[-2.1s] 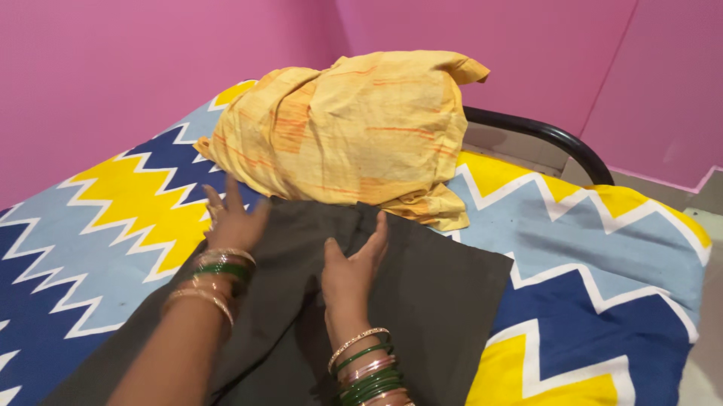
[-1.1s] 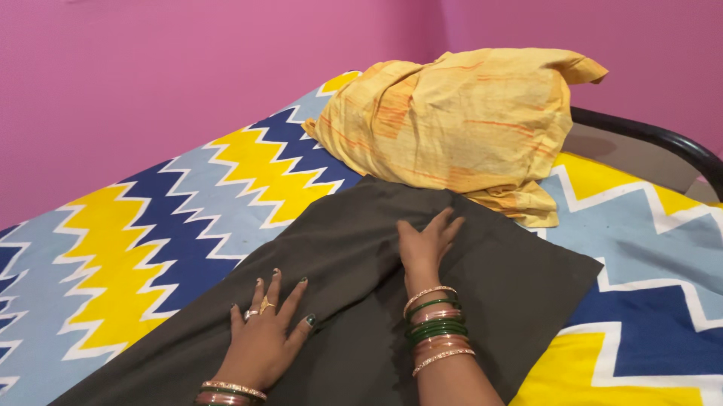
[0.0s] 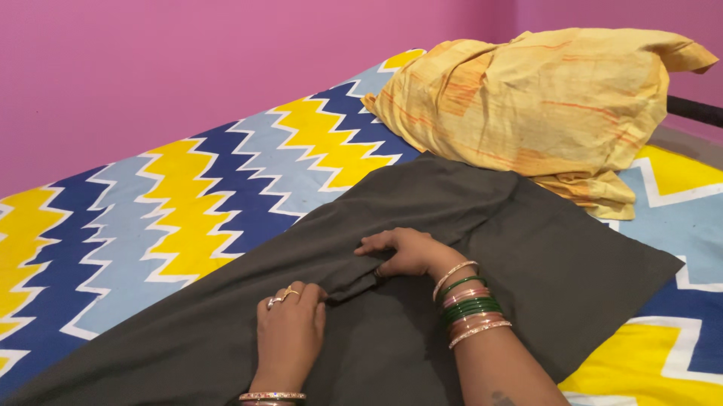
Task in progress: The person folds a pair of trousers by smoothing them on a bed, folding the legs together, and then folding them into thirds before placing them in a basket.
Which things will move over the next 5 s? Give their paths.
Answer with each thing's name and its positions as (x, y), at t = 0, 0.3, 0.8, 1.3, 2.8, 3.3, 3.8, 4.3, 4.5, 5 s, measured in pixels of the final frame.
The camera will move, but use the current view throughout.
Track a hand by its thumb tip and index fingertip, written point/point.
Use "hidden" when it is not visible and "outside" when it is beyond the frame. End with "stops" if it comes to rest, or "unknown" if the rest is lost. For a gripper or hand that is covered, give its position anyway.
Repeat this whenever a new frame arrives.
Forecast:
dark gray trousers: (361, 321) (358, 324) (352, 325) (321, 350) (249, 366) (182, 405) outside outside outside outside
left hand: (322, 306)/(319, 298) (326, 309)/(323, 304) (311, 322)/(303, 271) (275, 321)/(260, 293) outside outside outside outside outside outside
right hand: (381, 278)/(357, 250) (382, 262)/(368, 256) (334, 277)/(332, 253) (352, 257)/(364, 228) outside outside outside outside outside outside

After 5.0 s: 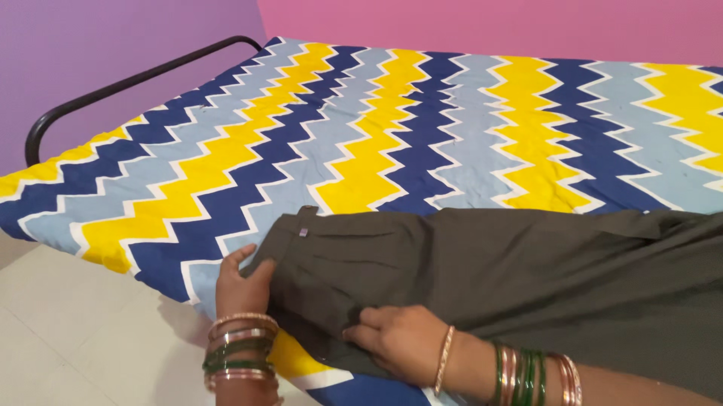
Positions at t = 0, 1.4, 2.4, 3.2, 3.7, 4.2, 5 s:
dark gray trousers: (554, 293) (569, 301) (522, 292) (569, 307) (610, 322) (646, 322) (719, 318)
left hand: (271, 264)/(250, 250) (351, 270)/(334, 242) (611, 323)/(606, 320) (661, 357)/(665, 354) outside outside outside
right hand: (373, 354)/(349, 338) (436, 303)/(436, 259) (696, 303)/(679, 265) outside outside outside outside

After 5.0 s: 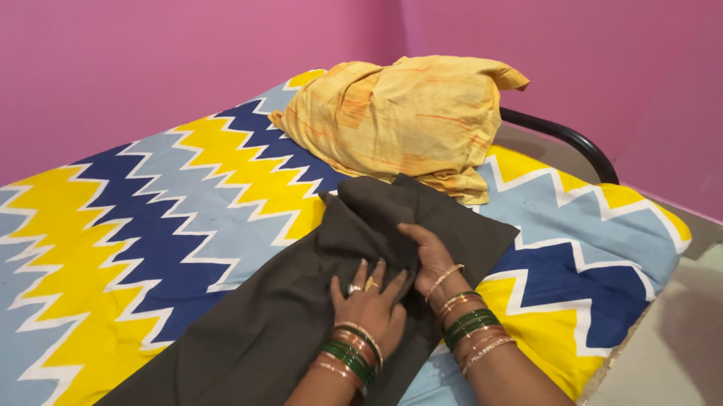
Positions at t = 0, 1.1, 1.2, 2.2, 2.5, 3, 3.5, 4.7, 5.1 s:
dark gray trousers: (282, 333) (333, 281) (336, 282) (343, 288) (346, 291) (396, 297) (374, 293) (379, 293) (341, 278)
left hand: (398, 311)/(401, 271) (404, 326)/(426, 278) (401, 331)/(421, 289) (445, 284)/(452, 263) (445, 271)/(445, 227) (386, 242)/(375, 219) (373, 208)/(345, 224) (388, 216)/(375, 181) (440, 290)/(427, 235)
right hand: (403, 230)/(394, 231) (447, 199)/(444, 197) (439, 202)/(447, 199) (445, 220)/(453, 215) (481, 212)/(494, 206) (479, 204)/(489, 204) (472, 205)/(494, 206) (463, 205)/(490, 182) (457, 215)/(467, 191)

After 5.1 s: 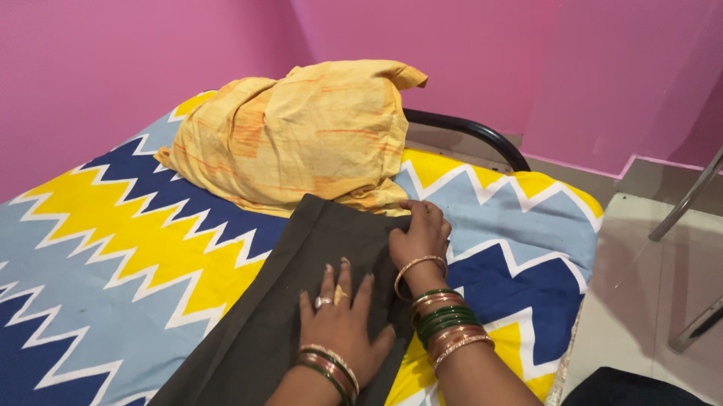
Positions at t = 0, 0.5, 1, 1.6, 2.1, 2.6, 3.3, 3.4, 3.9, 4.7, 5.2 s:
dark gray trousers: (277, 344) (271, 363) (233, 374) (279, 368) (272, 373) (275, 372) (273, 372) (272, 374) (271, 379) (280, 379) (229, 377)
left hand: (389, 334)/(366, 271) (356, 356)/(356, 348) (342, 349)/(337, 318) (249, 354)/(232, 330) (206, 354)/(198, 356) (200, 350)/(199, 340) (233, 363)/(217, 359) (229, 363)/(214, 354) (222, 356)/(200, 333) (243, 344)/(235, 310) (338, 401)/(331, 338)
right hand: (399, 234)/(406, 204) (415, 231)/(410, 193) (357, 220)/(368, 184) (318, 282)/(324, 256) (318, 285)/(322, 257) (316, 283)/(322, 256) (318, 287)/(322, 256) (319, 287)/(323, 255) (321, 287)/(325, 255) (321, 289)/(325, 257) (333, 269)/(342, 237)

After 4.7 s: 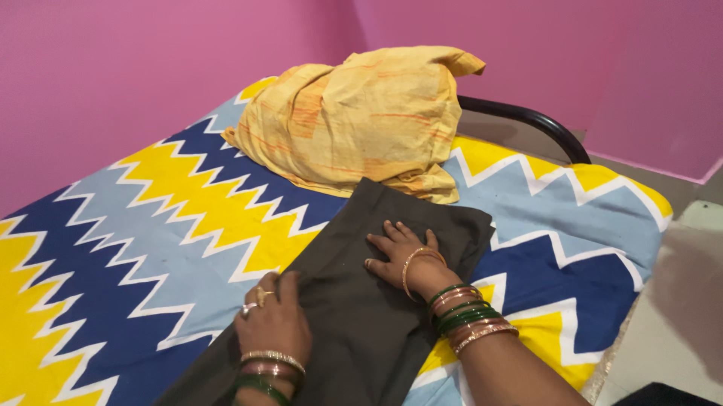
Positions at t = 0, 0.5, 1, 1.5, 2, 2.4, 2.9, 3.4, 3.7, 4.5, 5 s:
dark gray trousers: (328, 344) (284, 336) (274, 338) (268, 345) (253, 364) (255, 366) (251, 366) (228, 367) outside outside outside
left hand: (297, 309)/(290, 278) (382, 368)/(377, 310) (374, 366)/(368, 310) (373, 370)/(369, 315) (392, 396)/(382, 325) (390, 403)/(376, 327) (386, 405)/(376, 329) (359, 402)/(351, 328) (334, 402)/(334, 334) (313, 387)/(323, 343) outside/(311, 389)
right hand: (368, 266)/(372, 237) (380, 248)/(388, 220) (391, 239)/(402, 211) (387, 245)/(397, 221) (367, 246)/(377, 221) (360, 259)/(365, 233) (353, 260)/(358, 234) (324, 273)/(323, 247) (303, 293)/(294, 263) (394, 281)/(357, 273) (460, 240)/(429, 230)

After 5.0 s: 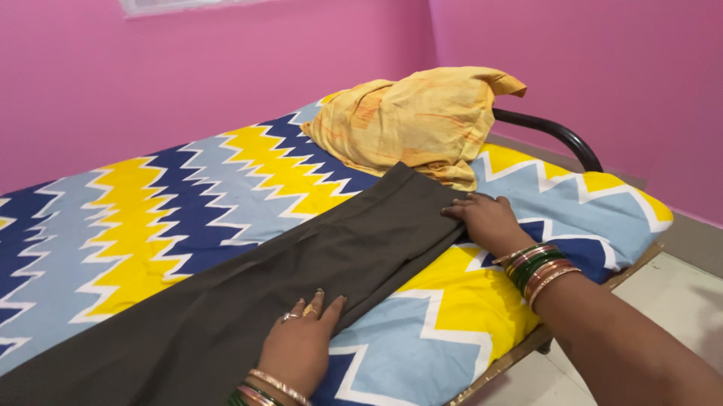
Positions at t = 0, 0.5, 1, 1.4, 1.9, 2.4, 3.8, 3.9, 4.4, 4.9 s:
dark gray trousers: (215, 327) (251, 373) (291, 365) (293, 350) (320, 350) (326, 339) (274, 321) (277, 319) (289, 307) (290, 307)
left hand: (318, 331)/(340, 292) outside/(399, 344) (277, 362)/(295, 327) (294, 294)/(292, 266) (332, 274)/(322, 263) (325, 257)/(319, 257) (386, 288)/(383, 245) (406, 316)/(407, 276) (406, 329)/(419, 299) (410, 322)/(401, 304)
right hand: (467, 219)/(444, 210) (560, 230)/(513, 215) (457, 240)/(421, 219) (344, 280)/(336, 252) (381, 241)/(369, 239) (406, 230)/(402, 227) (434, 251)/(418, 231) (455, 281)/(423, 247) (508, 240)/(459, 232) (493, 249)/(458, 210)

